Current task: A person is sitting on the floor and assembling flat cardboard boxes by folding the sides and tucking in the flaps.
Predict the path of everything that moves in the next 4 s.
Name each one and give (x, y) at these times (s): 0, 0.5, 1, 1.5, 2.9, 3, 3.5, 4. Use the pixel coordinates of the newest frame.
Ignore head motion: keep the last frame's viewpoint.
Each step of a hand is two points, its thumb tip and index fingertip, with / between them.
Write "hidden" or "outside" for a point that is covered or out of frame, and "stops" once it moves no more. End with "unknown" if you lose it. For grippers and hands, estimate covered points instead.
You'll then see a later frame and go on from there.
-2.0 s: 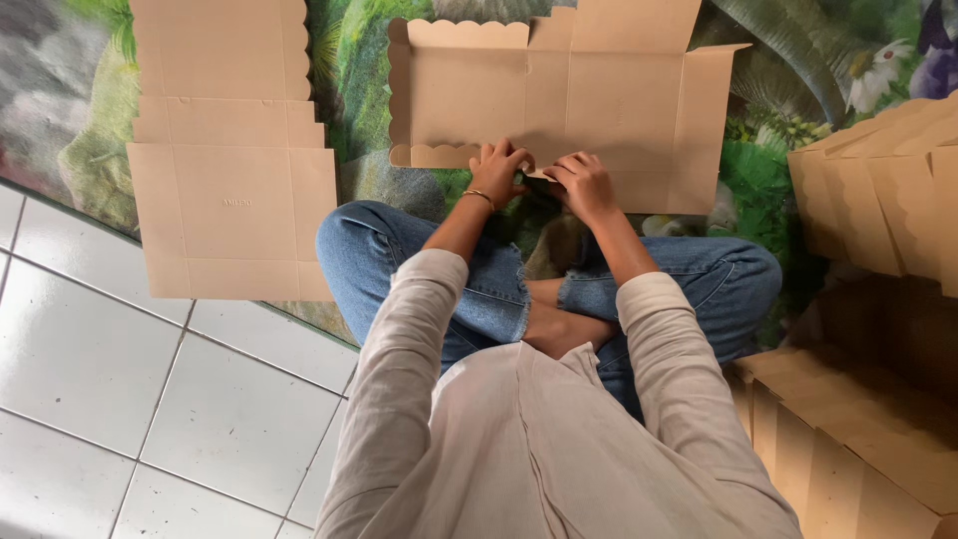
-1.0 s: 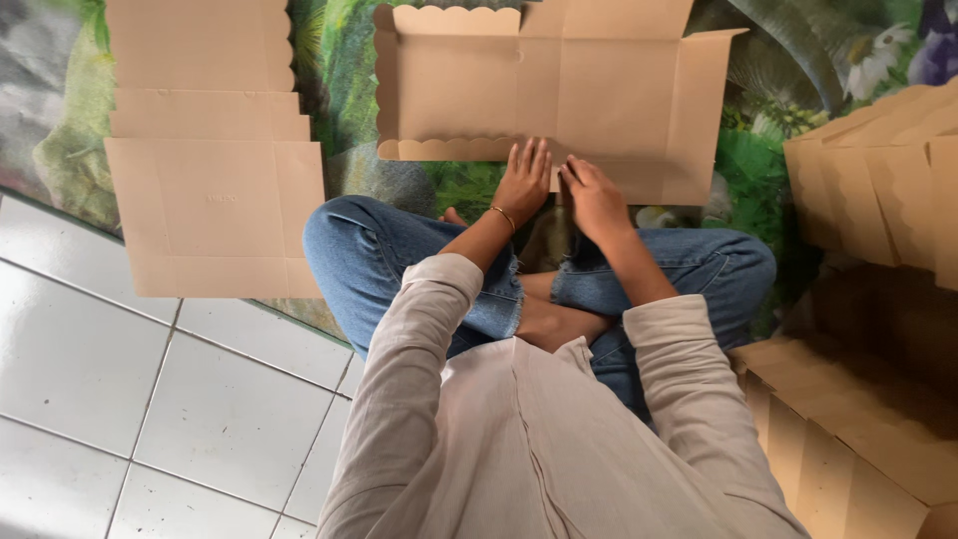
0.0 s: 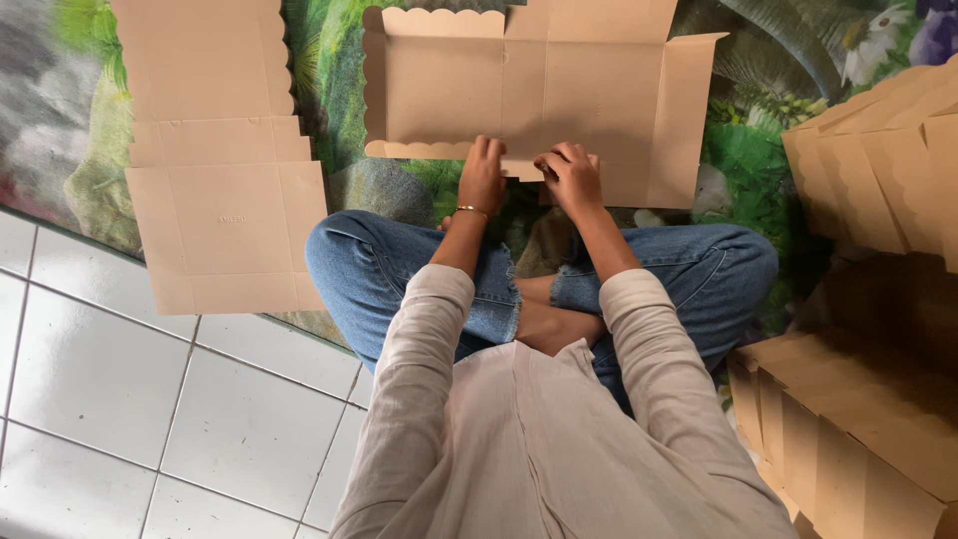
brown scalloped cardboard box: (542, 90) (541, 86) (528, 91) (486, 96) (478, 84) stops
left hand: (505, 175)/(501, 155) (513, 158)/(496, 152) (501, 159)/(484, 155) (456, 162)/(454, 151) (532, 163)/(469, 146) (530, 162)/(470, 145) (527, 163)/(469, 147) (517, 160)/(463, 150)
right hand: (541, 171)/(540, 164) (529, 154)/(547, 152) (543, 166)/(565, 146) (559, 213)/(547, 185) (552, 158)/(551, 98) (556, 152)/(553, 122) (563, 193)/(553, 161) (602, 199)/(599, 164)

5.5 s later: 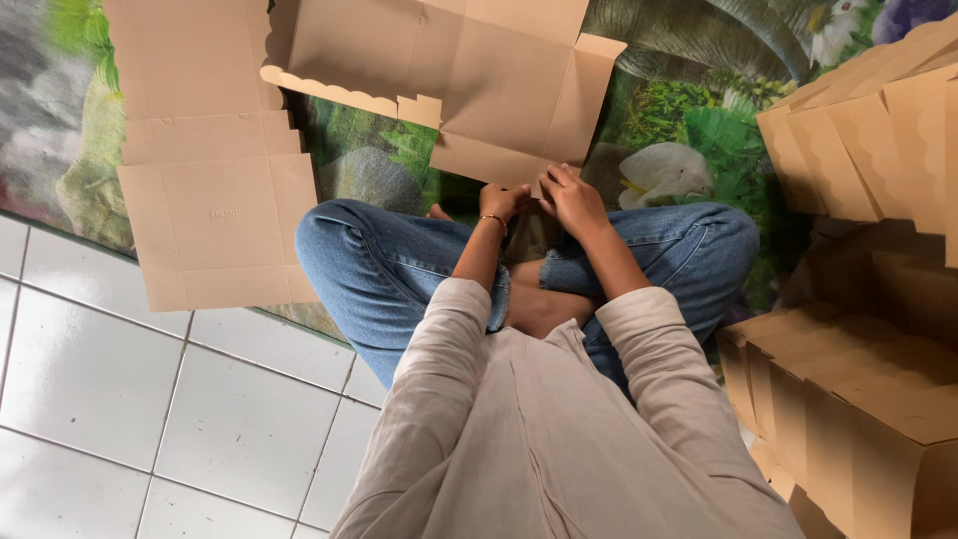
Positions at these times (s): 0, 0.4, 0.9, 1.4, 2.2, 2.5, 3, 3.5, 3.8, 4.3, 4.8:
brown scalloped cardboard box: (452, 72) (454, 72) (453, 71) (453, 71) (451, 72) (450, 75) (450, 76) (453, 74) (459, 67) (459, 92) (508, 106)
left hand: (533, 186)/(513, 188) (545, 189)/(522, 193) (536, 188)/(520, 192) (535, 186)/(523, 192) (537, 195)/(511, 208) (520, 208)/(532, 174) (527, 193)/(538, 162) (531, 193)/(539, 157) (545, 186)/(555, 154) (524, 228)/(475, 184) (485, 205)/(477, 210)
right hand: (541, 203)/(541, 179) (538, 196)/(542, 175) (539, 196)/(542, 172) (546, 192)/(545, 163) (546, 175)/(545, 167) (546, 176)/(547, 164) (543, 176)/(544, 165) (556, 171)/(556, 163) (556, 181)/(560, 182) (553, 184)/(572, 156) (599, 212)/(613, 234)

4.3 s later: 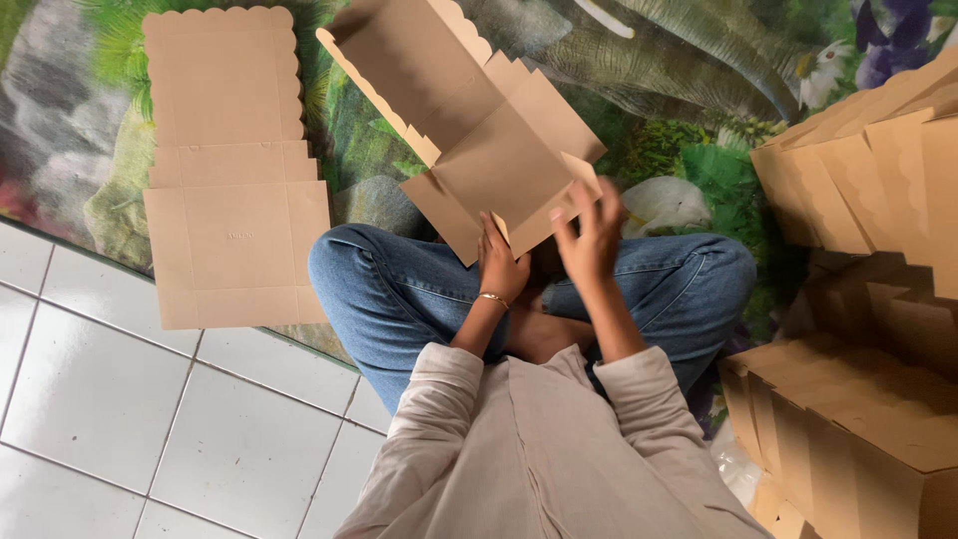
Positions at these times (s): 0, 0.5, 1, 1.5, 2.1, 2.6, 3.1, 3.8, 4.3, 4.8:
brown scalloped cardboard box: (470, 127) (515, 141) (541, 128) (534, 117) stops
left hand: (528, 255)/(482, 212) (491, 232)/(483, 238) (504, 190)/(494, 169) (571, 231)/(561, 214) (566, 219)/(565, 214) (556, 221)/(556, 216) (558, 219)/(557, 214) stops
right hand: (557, 213)/(574, 187) (601, 241)/(614, 261) (586, 211)/(594, 218) (577, 201)/(573, 195) (575, 211)/(573, 213) (573, 213)/(569, 216) (568, 210)/(566, 214) (567, 212)/(565, 216) (565, 213)/(564, 216) (570, 214)/(573, 213)

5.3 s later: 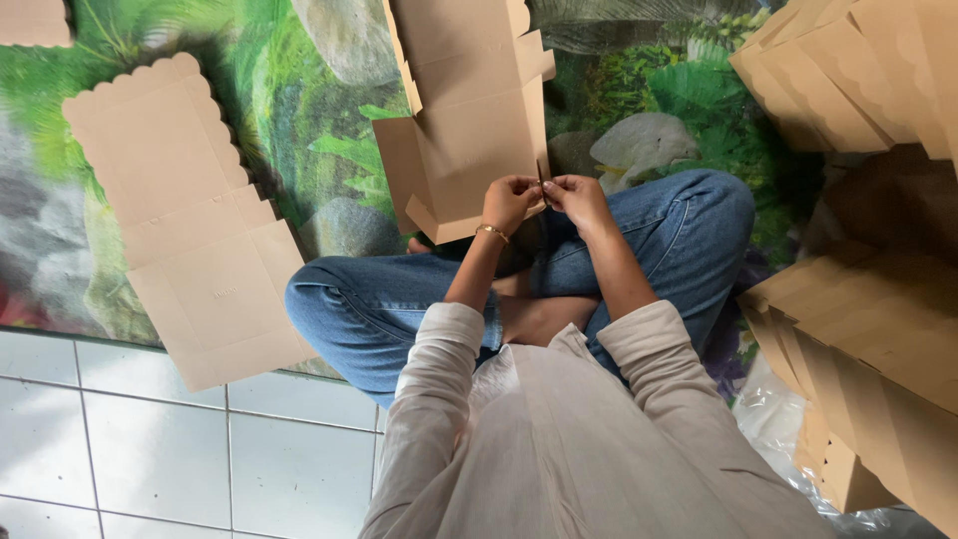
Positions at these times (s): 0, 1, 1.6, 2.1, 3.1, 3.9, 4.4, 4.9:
left hand: (542, 191)/(541, 182) (455, 191)/(457, 157) (425, 209)/(421, 204) (439, 205)/(434, 207) (449, 206)/(442, 215) (457, 205)/(450, 215) (456, 205)/(451, 213) (422, 204)/(387, 196)
right hand: (545, 182)/(545, 184) (544, 184)/(551, 190) (436, 222)/(443, 222) (445, 216)/(450, 211) (446, 216)/(449, 215) (445, 214)/(449, 209) (448, 214)/(450, 211) (439, 204)/(432, 209)

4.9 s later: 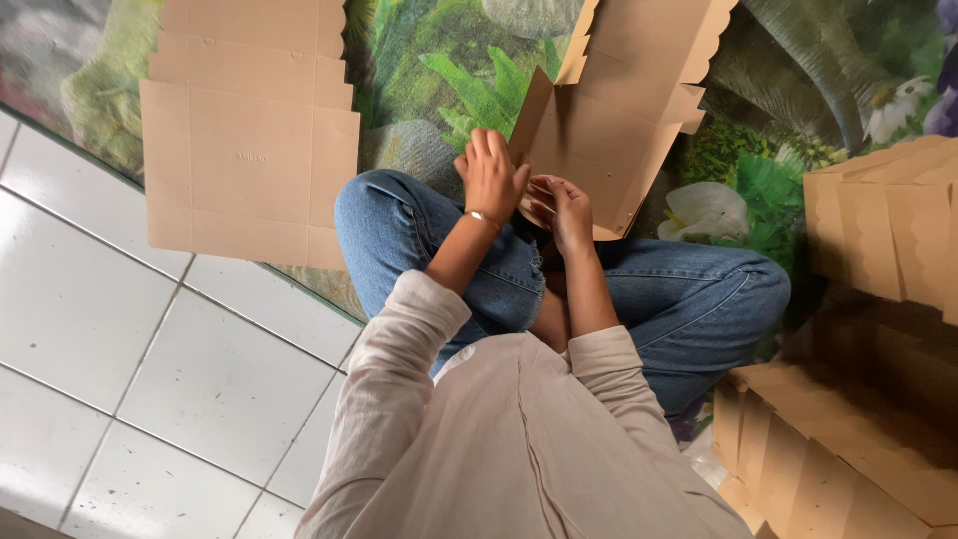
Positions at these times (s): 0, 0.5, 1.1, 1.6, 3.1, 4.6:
brown scalloped cardboard box: (617, 102) (623, 109) (620, 108) (628, 112) (637, 114) (629, 108)
left hand: (528, 171)/(502, 148) (509, 194)/(499, 203) (504, 197)/(497, 191) (505, 195)/(496, 181) (510, 166)/(508, 161) (540, 184)/(533, 190)
right hand: (549, 179)/(537, 181) (555, 183)/(546, 179) (543, 182)/(536, 177) (546, 183)/(539, 178) (532, 190)/(534, 188) (547, 190)/(548, 186)

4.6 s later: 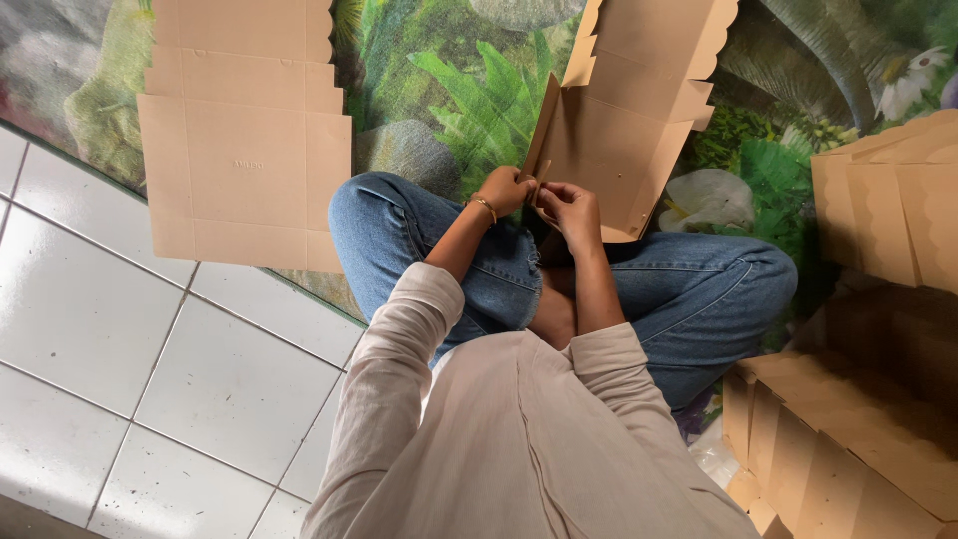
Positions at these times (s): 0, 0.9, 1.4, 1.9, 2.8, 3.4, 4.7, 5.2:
left hand: (534, 183)/(528, 189) (539, 184)/(532, 183) (534, 183)/(528, 180) (540, 184)/(534, 180) (537, 176)/(530, 179) (535, 174)/(527, 173) (542, 179)/(522, 151) (527, 165)/(522, 154)
right hand: (539, 190)/(541, 185) (542, 189)/(542, 183) (543, 188)/(540, 185) (545, 184)/(541, 184) (536, 185)/(535, 180) (537, 187)/(535, 180) (519, 195)/(520, 188) (514, 193)/(514, 186)

